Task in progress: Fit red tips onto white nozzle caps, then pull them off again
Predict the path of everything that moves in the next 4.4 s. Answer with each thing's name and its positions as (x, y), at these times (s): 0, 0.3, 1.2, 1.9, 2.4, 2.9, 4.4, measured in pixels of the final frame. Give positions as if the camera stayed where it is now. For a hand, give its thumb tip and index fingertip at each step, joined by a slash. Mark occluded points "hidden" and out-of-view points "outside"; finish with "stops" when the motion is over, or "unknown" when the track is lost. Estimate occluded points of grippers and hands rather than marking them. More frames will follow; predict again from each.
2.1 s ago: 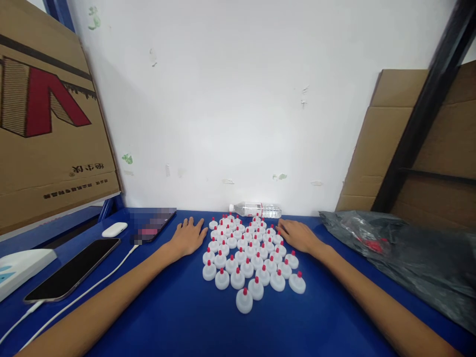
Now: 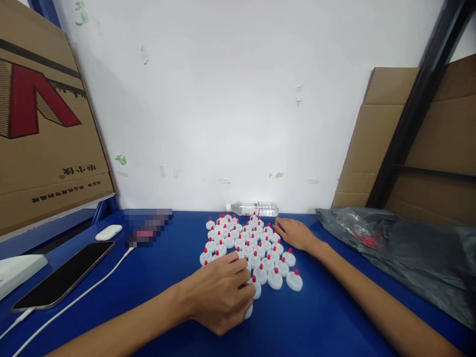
white nozzle cap: (248, 310) (254, 325) (248, 262) (257, 227) (248, 273) (249, 243) (258, 281)
white nozzle cap: (295, 282) (295, 282) (295, 282) (295, 282) (295, 280) (303, 266) hidden
white nozzle cap: (255, 289) (255, 289) (255, 289) (255, 289) (248, 273) (243, 261) hidden
white nozzle cap: (206, 272) (206, 272) (206, 272) (206, 272) (206, 272) (190, 255) (190, 254)
left hand: (249, 302)/(241, 300) (254, 318)/(243, 318) (237, 256)/(236, 259) (226, 243)/(222, 263) (247, 330)/(247, 327) (240, 271)/(231, 278) (238, 279)/(229, 280)
right hand: (274, 226)/(278, 230) (274, 226)/(278, 229) (239, 269)/(240, 256) (260, 233)/(254, 230) (243, 272)/(242, 282) (245, 244)/(245, 250) (246, 271)/(239, 267)

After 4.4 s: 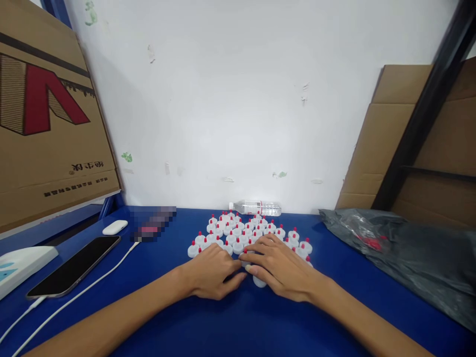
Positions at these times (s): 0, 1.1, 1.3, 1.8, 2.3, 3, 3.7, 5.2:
white nozzle cap: (249, 264) (268, 241) (267, 240) (256, 260) stops
white nozzle cap: hidden (272, 259) (272, 259) (272, 259) (272, 259) (273, 264) (271, 257) (272, 229)
small red tip: hidden hidden (233, 257) (234, 260) hidden hidden hidden (240, 269)
left hand: (240, 276)/(231, 277) (237, 250)/(224, 265) (237, 259)/(229, 263) (238, 263)/(231, 266) (243, 270)/(238, 270) (239, 270)/(238, 271) (241, 267)/(246, 263) (240, 259)/(231, 270)
right hand: (248, 269)/(242, 264) (268, 244)/(261, 248) (265, 247)/(258, 237) (257, 259)/(258, 266) (266, 246)/(270, 250) (262, 262)/(268, 259) (266, 255)/(273, 254) (276, 236)/(264, 234)

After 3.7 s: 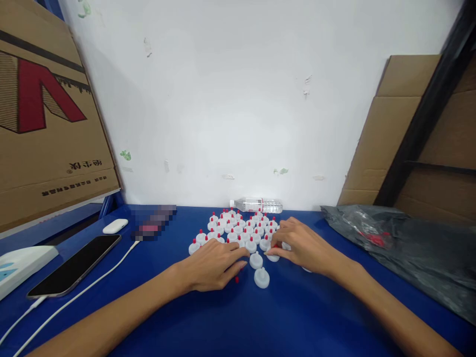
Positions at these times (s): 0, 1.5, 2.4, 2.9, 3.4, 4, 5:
white nozzle cap: (273, 255) (275, 226) (271, 268) stops
white nozzle cap: hidden (280, 248) (280, 248) (279, 250) (280, 242) (258, 258) (279, 238)
small red tip: hidden hidden hidden hidden (280, 238) (244, 258) (238, 250)
left hand: (243, 265)/(248, 261) (242, 257)/(232, 268) (244, 267)/(230, 269) (233, 275)/(230, 270) (236, 271)/(231, 267) (246, 265)/(242, 259) (237, 256)/(239, 254)
right hand: (268, 253)/(275, 252) (278, 233)/(266, 231) (271, 239)/(277, 244) (274, 247)/(279, 247) (275, 246)/(276, 238) (253, 272)/(251, 256) (272, 240)/(268, 236)

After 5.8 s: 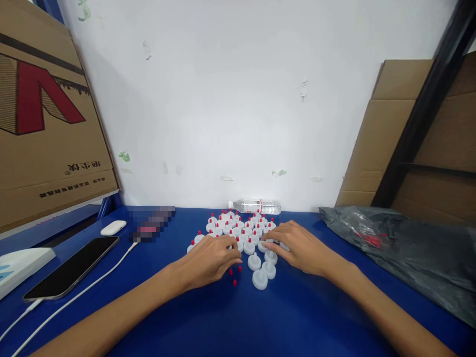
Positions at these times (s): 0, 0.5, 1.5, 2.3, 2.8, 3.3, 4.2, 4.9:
white nozzle cap: (263, 246) (272, 240) (255, 261) (271, 239) (277, 261) stops
white nozzle cap: hidden hidden hidden hidden hidden (269, 237) (257, 257) (259, 246)
small red tip: hidden hidden hidden hidden hidden (271, 225) (248, 249) (242, 247)
left hand: (240, 261)/(238, 263) (235, 263)/(236, 267) (242, 257)/(234, 267) (239, 252)/(240, 254) (233, 251)/(248, 251) (237, 255)/(240, 260) (246, 260)/(244, 254) (237, 241)/(229, 259)
right hand: (266, 245)/(263, 245) (267, 247)/(268, 238) (250, 269)/(248, 265) (267, 240)/(263, 243) (266, 246)/(268, 253) (273, 230)/(272, 236) (255, 260)/(253, 255) (262, 253)/(256, 259)

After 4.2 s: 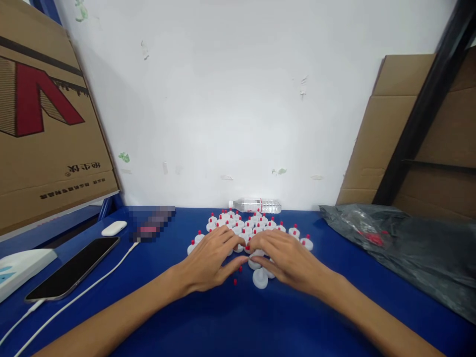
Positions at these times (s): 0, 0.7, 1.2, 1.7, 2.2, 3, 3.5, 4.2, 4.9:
white nozzle cap: (257, 256) (259, 245) (265, 249) stops
white nozzle cap: hidden hidden hidden hidden hidden hidden (289, 243) (258, 237) (252, 260)
small red tip: (248, 248) (241, 246) (237, 245) hidden hidden (243, 262) stops
left hand: (246, 260)/(244, 253) (237, 240)/(228, 258) (239, 250)/(240, 252) (234, 255)/(248, 261) (238, 258)/(248, 263) (238, 257)/(248, 259) (237, 255)/(247, 257) (244, 256)/(249, 245) (245, 264)/(242, 266)
right hand: (254, 259)/(252, 254) (261, 252)/(256, 258) (272, 234)/(268, 232) (272, 240)/(268, 240) (281, 232)/(283, 236) (287, 234)/(285, 239) (286, 235)/(287, 235) (263, 242)/(256, 216) (251, 256)/(228, 258)

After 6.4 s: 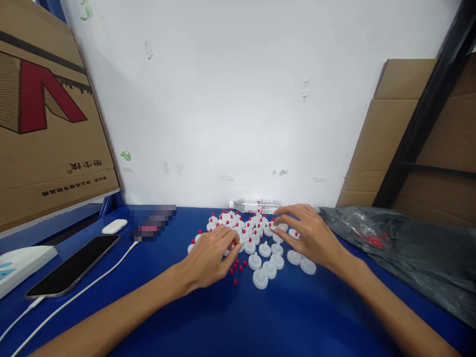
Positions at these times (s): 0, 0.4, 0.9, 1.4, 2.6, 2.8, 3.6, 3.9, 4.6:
white nozzle cap: (280, 227) (282, 250) hidden hidden hidden hidden hidden hidden hidden
white nozzle cap: (295, 257) (295, 257) (286, 281) (287, 280) (283, 282) stops
white nozzle cap: hidden hidden hidden hidden (270, 242) (260, 255) (255, 250) (291, 213) (287, 249)
small red tip: (234, 245) (238, 261) (245, 282) hidden (248, 280) stops
small red tip: hidden hidden hidden hidden (261, 243) (251, 260) hidden hidden (246, 263)
left hand: (239, 247)/(238, 250) (247, 267)/(253, 266) (250, 284)/(246, 279) (249, 286)/(250, 285) (248, 265)/(248, 254) (252, 267)/(245, 258) (242, 251)/(237, 266) (239, 249)/(229, 263) (244, 268)/(245, 267)
right hand: (278, 228)/(277, 225) (276, 248)/(283, 249) (288, 275)/(290, 274) (286, 279)/(284, 275) (266, 241)/(261, 242) (256, 258)/(249, 257) (265, 250)/(244, 243) (289, 218)/(284, 210) (279, 241)/(289, 247)

